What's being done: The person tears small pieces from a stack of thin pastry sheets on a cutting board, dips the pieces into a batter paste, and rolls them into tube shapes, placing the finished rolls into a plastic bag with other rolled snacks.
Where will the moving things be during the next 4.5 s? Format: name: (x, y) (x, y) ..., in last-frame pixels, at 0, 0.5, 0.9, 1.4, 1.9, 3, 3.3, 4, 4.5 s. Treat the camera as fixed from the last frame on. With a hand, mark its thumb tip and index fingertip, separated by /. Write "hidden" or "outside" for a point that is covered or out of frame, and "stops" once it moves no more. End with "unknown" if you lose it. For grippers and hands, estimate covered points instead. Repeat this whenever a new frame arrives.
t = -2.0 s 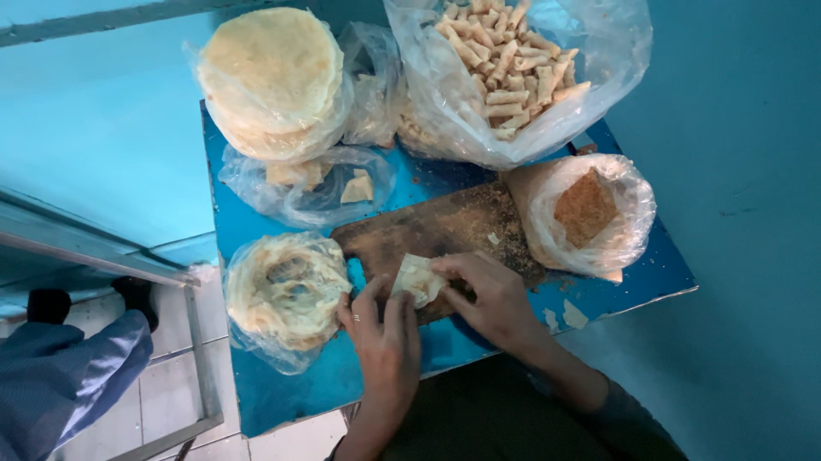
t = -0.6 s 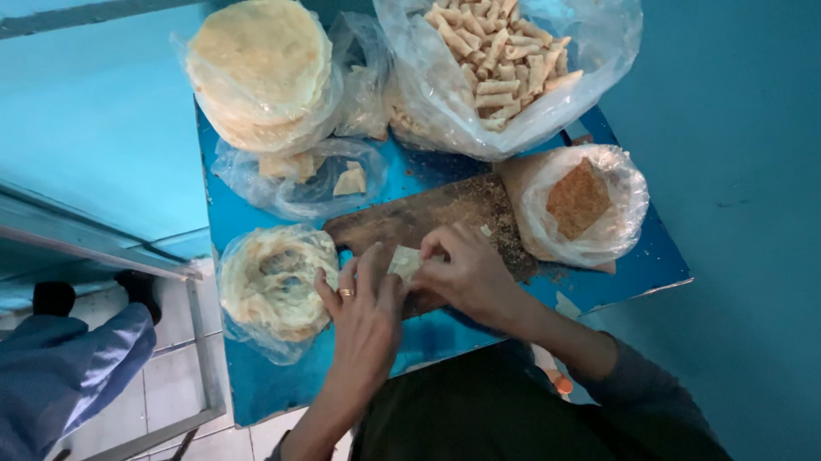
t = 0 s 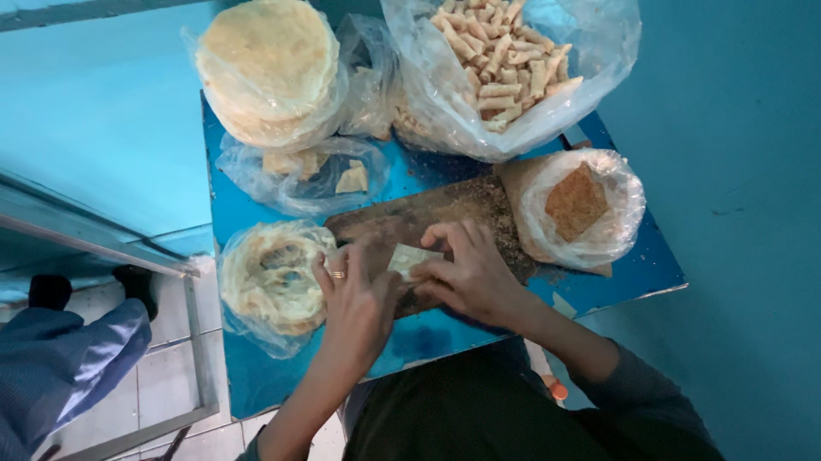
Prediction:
small pastry piece: (410, 262) (408, 261) (409, 261) (412, 261) (401, 255) (403, 247) (406, 266) (404, 278) hidden
left hand: (396, 286)/(391, 277) (394, 274)/(389, 256) (396, 278)/(396, 267) (393, 274)/(395, 260) (398, 274)/(395, 263) (387, 273)/(385, 239) (399, 276)/(395, 259) (395, 280)/(393, 270) (374, 288)/(361, 274)
right hand: (421, 287)/(420, 272) (415, 281)/(419, 267) (411, 270)/(413, 261) (412, 268)/(412, 253) (407, 261)/(412, 252) (419, 250)/(411, 243) (415, 274)/(410, 265) (427, 299)/(418, 282) (512, 124)/(523, 68)

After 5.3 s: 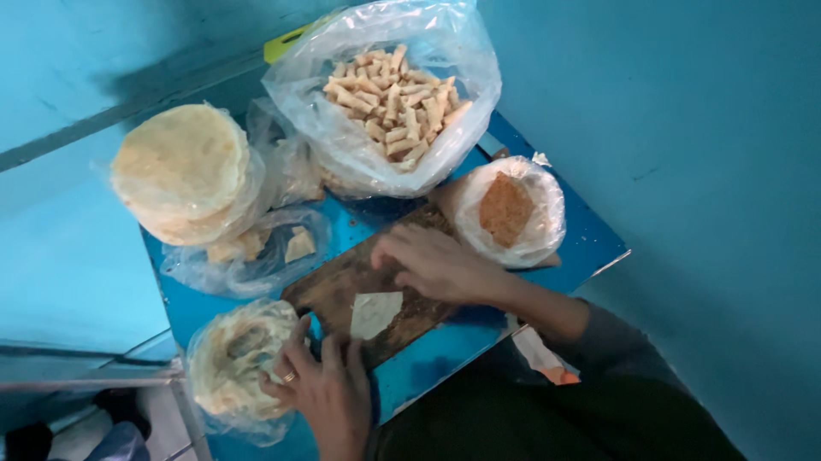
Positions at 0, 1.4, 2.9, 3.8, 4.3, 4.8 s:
small pastry piece: (375, 314) (357, 316) (350, 309) stops
left hand: (357, 343)/(341, 341) (368, 338)/(358, 335) (376, 323)/(365, 313) (380, 349)/(376, 322) (381, 349)/(374, 322) (373, 325)/(367, 314)
right hand: (397, 288)/(382, 267) (403, 309)/(403, 287) (399, 312)/(395, 281) (402, 313)/(399, 298) (398, 314)/(394, 296) (394, 323)/(387, 306)

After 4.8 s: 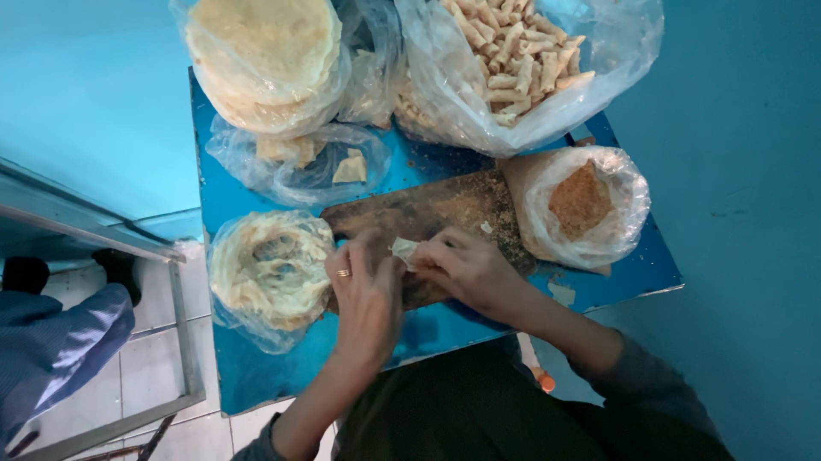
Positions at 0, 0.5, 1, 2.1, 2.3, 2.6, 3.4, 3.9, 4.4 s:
small pastry piece: (405, 252) (407, 249) (403, 251) (403, 245) (403, 244) (404, 249) (405, 263) (405, 261) (415, 269)
left hand: (399, 274)/(396, 260) (394, 261)/(390, 242) (389, 271)/(393, 244) (401, 258)/(397, 237) (400, 259)/(394, 243) (396, 244)/(390, 217) (391, 273)/(394, 249) (393, 272)/(384, 262) (392, 274)/(392, 276)
right hand: (422, 278)/(421, 259) (424, 267)/(421, 256) (419, 259)/(421, 249) (415, 256)/(418, 244) (412, 256)/(416, 238) (412, 244)/(415, 230) (420, 264)/(418, 259) (409, 267)/(408, 253) (437, 270)/(416, 234)

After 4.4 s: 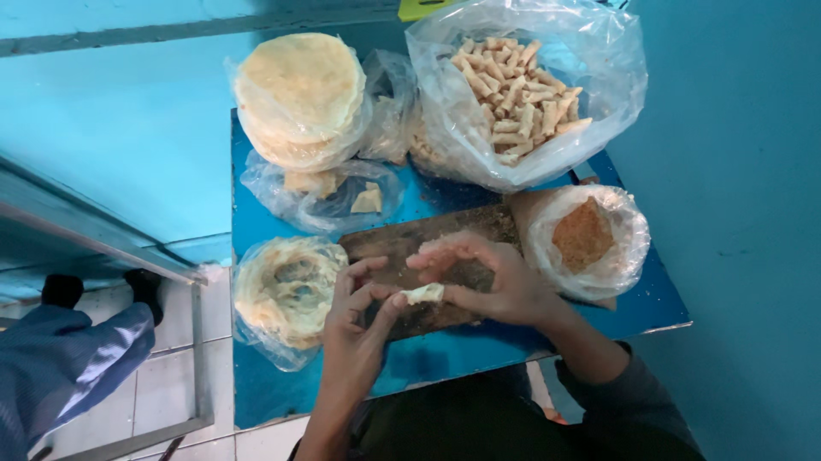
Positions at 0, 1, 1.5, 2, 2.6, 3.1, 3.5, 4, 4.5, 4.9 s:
tall bagged stack of round pastry sheets: (303, 100) (303, 100) (303, 100) (303, 100) (303, 91) (310, 76) (314, 91) (311, 106) (313, 97) (318, 107)
clear plastic bag of cut pastry pieces: (322, 193) (322, 193) (322, 193) (322, 193) (324, 201) (336, 190) (339, 201) (350, 200) (325, 193) (341, 209)
left hand: (402, 299)/(402, 301) (417, 307)/(408, 278) (314, 319)/(292, 303) (297, 322)/(275, 311) (360, 169)/(353, 108) (372, 97)/(351, 40) (379, 147)/(362, 62) (360, 171)/(344, 101) (284, 135)/(339, 98) (286, 167)/(346, 122)
right hand: (444, 296)/(425, 262) (444, 284)/(435, 249) (538, 141)/(573, 93) (368, 199)/(345, 196) (344, 198)/(341, 193) (320, 178)/(322, 171) (356, 190)/(346, 182) (348, 184)/(350, 167) (343, 178)/(352, 164) (368, 171)/(370, 163)

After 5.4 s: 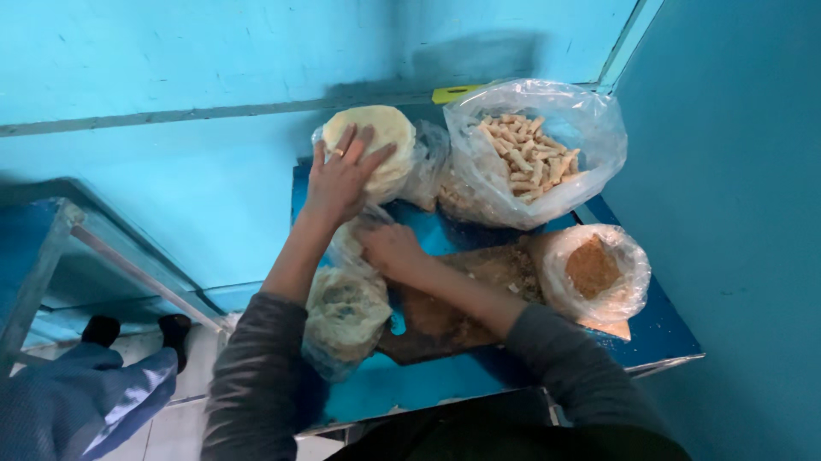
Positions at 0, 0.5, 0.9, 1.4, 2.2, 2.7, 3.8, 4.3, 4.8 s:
stack of wedge-shaped pastry pieces: hidden (381, 213) (402, 197) (450, 288) (468, 311) (474, 283) stops
tall bagged stack of round pastry sheets: (369, 151) (369, 152) (367, 155) (364, 172) (367, 189) (365, 188) (336, 144) (354, 137) (367, 139)
clear plastic bag of cut pastry pieces: (359, 241) (376, 239) (385, 250) stops
left hand: (358, 189)/(392, 146) (385, 193)/(394, 142) (364, 186)/(396, 152) (370, 241)/(388, 173) (365, 249)/(381, 207) (358, 226)/(366, 221) (357, 185)/(310, 128) (369, 167)/(320, 124) (393, 188)/(328, 128)
right hand: (364, 252)/(364, 243) (379, 207)/(378, 208) (420, 176)/(406, 179) (446, 290)/(446, 274) (472, 318)/(477, 289) (430, 211)/(431, 180) (347, 184)/(348, 149) (367, 129)/(364, 137) (409, 116)/(394, 122)

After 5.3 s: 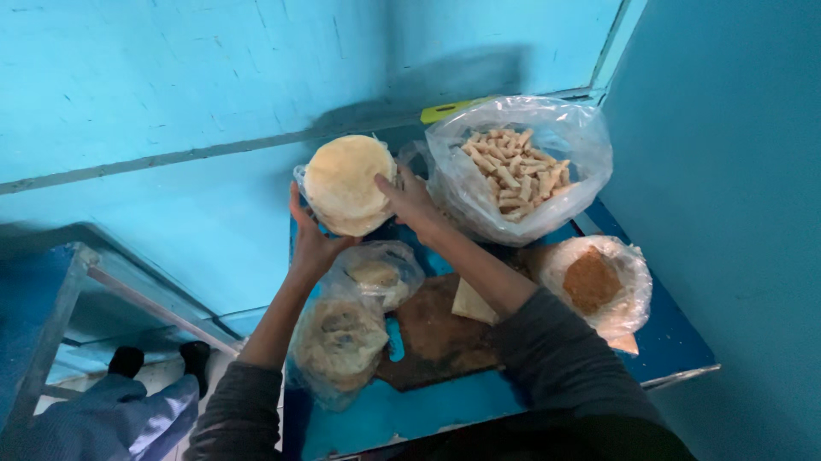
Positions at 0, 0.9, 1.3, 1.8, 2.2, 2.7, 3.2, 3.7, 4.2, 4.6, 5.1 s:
stack of wedge-shaped pastry pieces: (472, 302) (472, 302) (472, 302) (472, 302) (472, 302) (477, 301) (477, 280) (517, 283) (505, 356) (456, 332) (451, 340)
tall bagged stack of round pastry sheets: (350, 183) (347, 200) (349, 206) (349, 213) stops
left hand: (364, 235)/(293, 180) (373, 239)/(320, 178) (365, 259)/(310, 193) (347, 271)/(302, 211) (331, 285)/(268, 247) (319, 322)/(261, 263) (346, 437)/(329, 411) (370, 424)/(359, 405) (340, 429)/(321, 390) (444, 360)/(433, 325) (441, 361)/(454, 352)
right hand: (376, 176)/(386, 165) (363, 214)/(363, 175) (379, 240)/(393, 171) (493, 323)/(484, 297) (528, 335)/(521, 315) (518, 319)/(510, 297) (491, 303)/(482, 273) (524, 318)/(516, 290) (528, 367)/(510, 344) (483, 336)/(479, 298) (471, 352)/(464, 335)

